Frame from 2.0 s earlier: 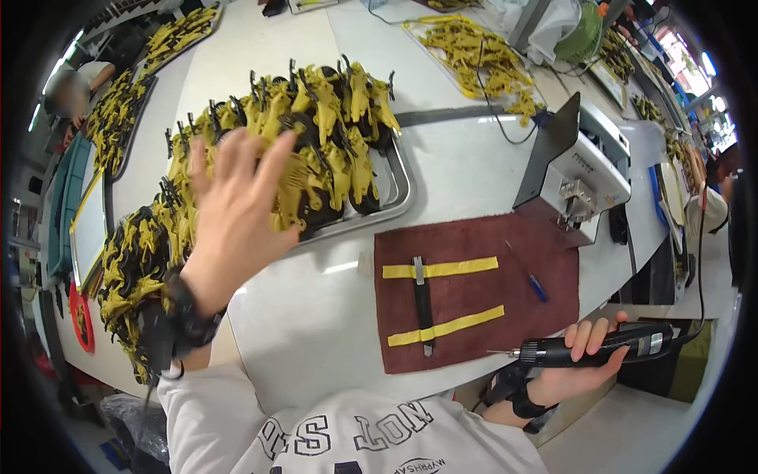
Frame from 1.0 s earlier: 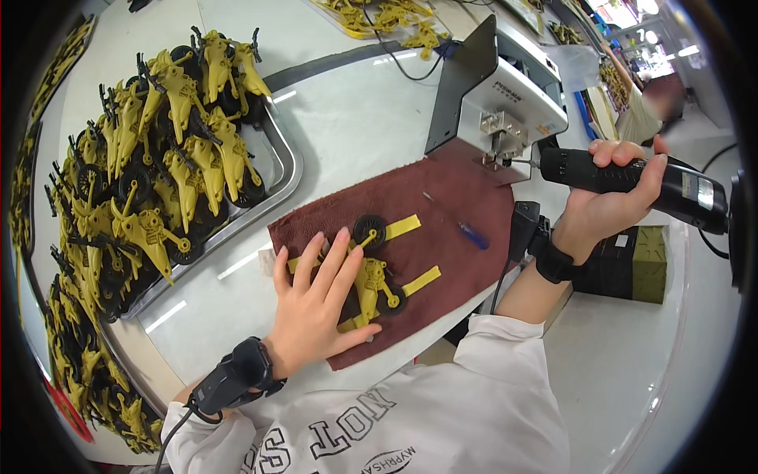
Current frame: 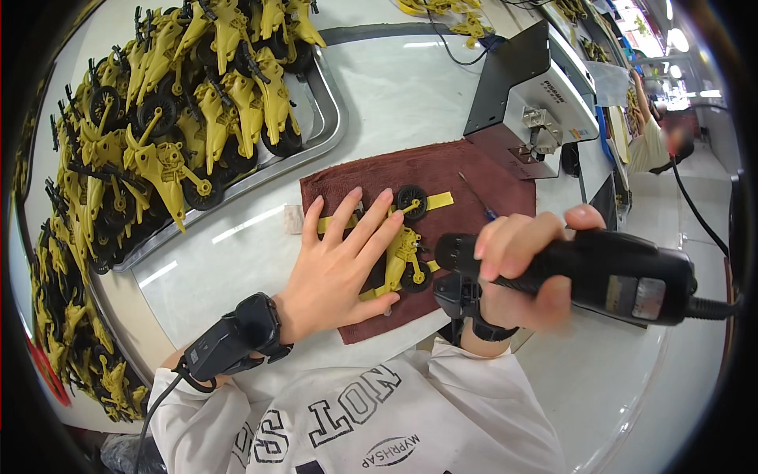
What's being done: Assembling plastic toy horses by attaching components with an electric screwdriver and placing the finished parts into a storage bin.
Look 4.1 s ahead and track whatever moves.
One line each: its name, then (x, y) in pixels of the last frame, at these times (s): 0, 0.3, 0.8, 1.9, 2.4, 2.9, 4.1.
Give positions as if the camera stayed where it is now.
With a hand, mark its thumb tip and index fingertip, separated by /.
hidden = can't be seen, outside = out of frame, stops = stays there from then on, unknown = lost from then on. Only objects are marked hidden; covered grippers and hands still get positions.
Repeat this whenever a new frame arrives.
black electric screwdriver: (574, 269) (566, 255) (643, 245) (555, 247) (642, 165) (590, 235) (638, 142)
right hand: (556, 296)/(582, 200) (493, 271)/(542, 211) (669, 242)/(684, 204) (421, 266)/(469, 192) (648, 127)/(651, 122) (580, 248)/(592, 157) (638, 115)/(644, 106)

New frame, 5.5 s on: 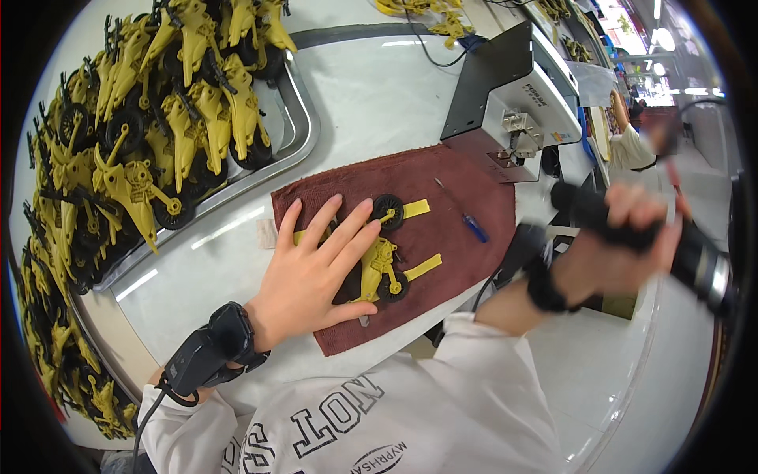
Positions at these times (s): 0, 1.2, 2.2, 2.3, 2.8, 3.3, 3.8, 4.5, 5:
black electric screwdriver: (640, 237) (527, 356) (570, 294) (570, 306) (560, 298) (606, 245) (613, 182) (550, 279) (537, 302)
yellow and black toy motorcycle: (130, 186) (130, 186) hidden hidden (354, 287) (364, 258) stops
left hand: (370, 306)/(374, 225) (377, 297)/(376, 226) (187, 261)/(142, 153) (174, 238)/(142, 141) (324, 327)/(357, 244) (379, 311)/(382, 229) (371, 311)/(373, 231) (369, 307)/(376, 234) (360, 291)/(371, 277)
right hand: (678, 228)/(680, 193) (455, 364)/(495, 317) (605, 294)/(599, 260) (604, 304)/(599, 270) (590, 297)/(585, 264) (637, 247)/(636, 212) (612, 161)/(622, 138) (527, 304)/(573, 211) (568, 339)/(583, 236)

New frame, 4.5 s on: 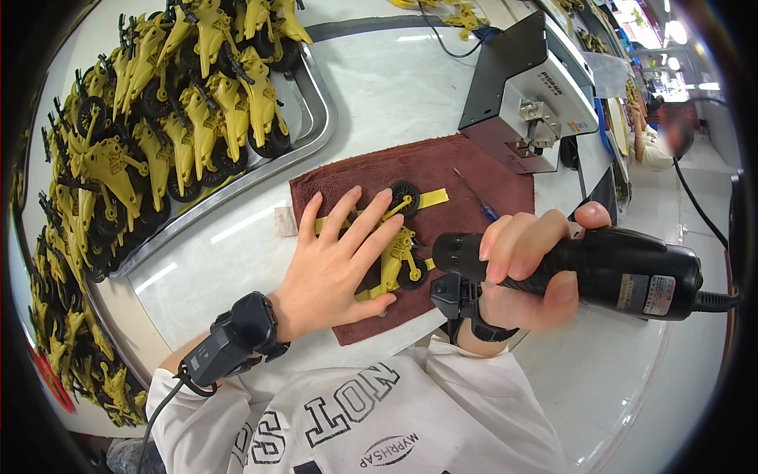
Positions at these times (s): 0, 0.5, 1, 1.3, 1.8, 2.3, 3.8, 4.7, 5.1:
black electric screwdriver: (574, 267) (561, 290) (562, 291) (560, 298) (570, 264) (551, 250) (557, 314) (637, 152) (527, 388)
left hand: (389, 296)/(397, 221) (380, 280)/(391, 265) (385, 285)/(386, 274) (385, 288)/(392, 271) (390, 295)/(401, 222) (392, 298)/(402, 223) unknown
right hand: (551, 292)/(597, 197) (592, 329)/(607, 222) (591, 332)/(608, 229) (592, 339)/(612, 234) (572, 287)/(594, 186) (486, 269)/(539, 210) (477, 330)/(544, 276) (640, 131)/(641, 110) (458, 412)/(526, 363)

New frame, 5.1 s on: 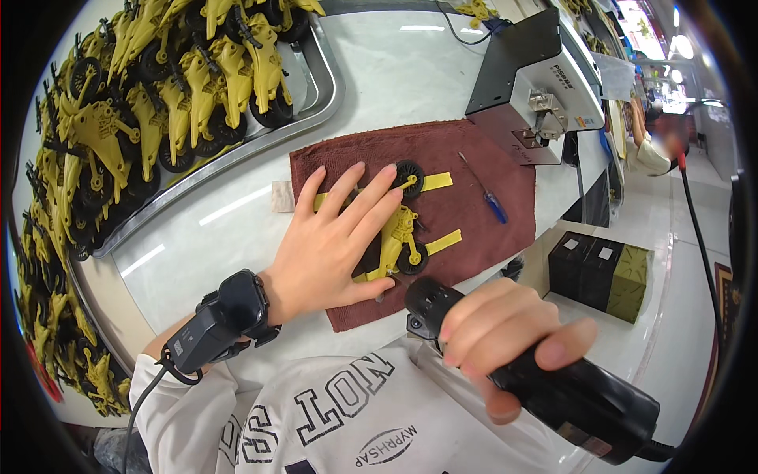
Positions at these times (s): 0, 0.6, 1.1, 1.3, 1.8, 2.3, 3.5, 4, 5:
black electric screwdriver: (545, 379) (548, 376) (632, 154) (605, 286) (554, 204) (575, 239) (559, 259) (586, 278) (568, 284)
left hand: (381, 280)/(396, 194) (386, 280)/(397, 194) (384, 280)/(395, 194) (384, 282)/(395, 192) (380, 280)/(390, 178) (387, 285)/(389, 180) (388, 263)/(405, 165) (385, 281)/(392, 180) (375, 280)/(378, 265)
right hand: (470, 405)/(546, 352) (487, 396)/(556, 328) (642, 132)/(645, 111) (576, 307)/(645, 207) (461, 236)/(516, 141) (558, 273)/(593, 148) (429, 249)/(499, 165) (628, 324)/(656, 198) (633, 316)/(645, 213)

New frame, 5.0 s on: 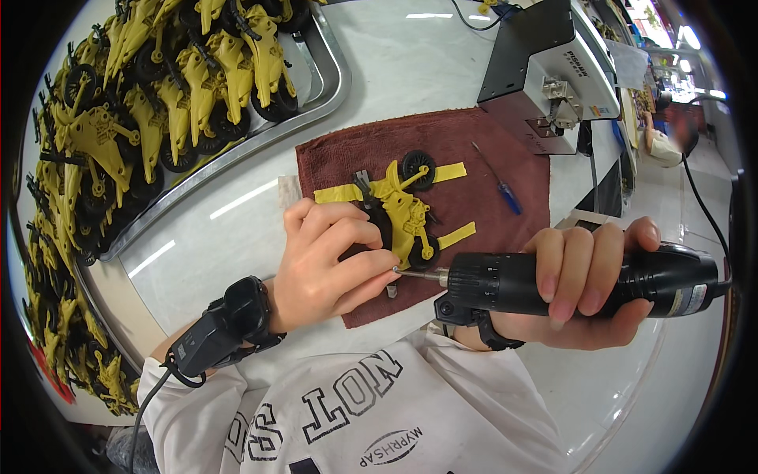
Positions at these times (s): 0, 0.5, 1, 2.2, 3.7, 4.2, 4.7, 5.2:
black electric screwdriver: (583, 282) (580, 283) (576, 277) (574, 219) (618, 150) (580, 140) (579, 281) outside
yellow and black toy motorcycle: (400, 216) (398, 216) (397, 214) (398, 223) (402, 221) (400, 223) (81, 296) (105, 375)
left hand: (385, 275)/(387, 259) (387, 273)/(389, 258) (383, 269)/(388, 255) (397, 277)/(403, 211) (389, 268)/(415, 200) (397, 274)/(413, 193) (131, 337)/(65, 302) (98, 378)/(89, 394)
right hand: (648, 317)/(662, 209) (642, 321)/(660, 216) (634, 315)/(655, 209) (565, 250)/(588, 115) (579, 128)/(574, 65) (493, 130)/(528, 90) (650, 289)/(652, 242) unknown

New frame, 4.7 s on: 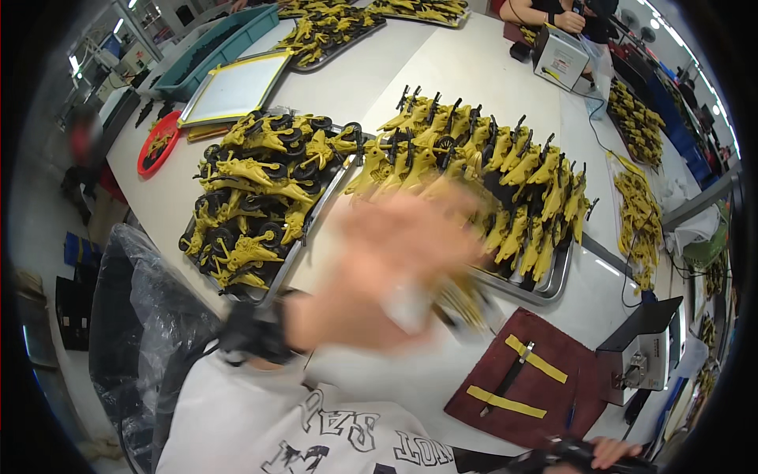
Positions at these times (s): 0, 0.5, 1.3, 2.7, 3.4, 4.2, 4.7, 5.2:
black electric screwdriver: (586, 457) outside outside outside (664, 398) (625, 433) (617, 407) (620, 423)
yellow and black toy motorcycle: (456, 255) (220, 220) hidden hidden hidden hidden hidden hidden
yellow and black toy motorcycle: (471, 192) (471, 192) (471, 192) (519, 383) (512, 387) stops
left hand: (422, 293)/(466, 250) (215, 213)/(191, 200) (463, 221)/(509, 158) (492, 411)/(547, 381) (493, 415)/(529, 394) (485, 410)/(528, 394) (487, 412)/(518, 396) (484, 410)/(522, 395)
right hand: outside/(634, 449) outside outside unknown

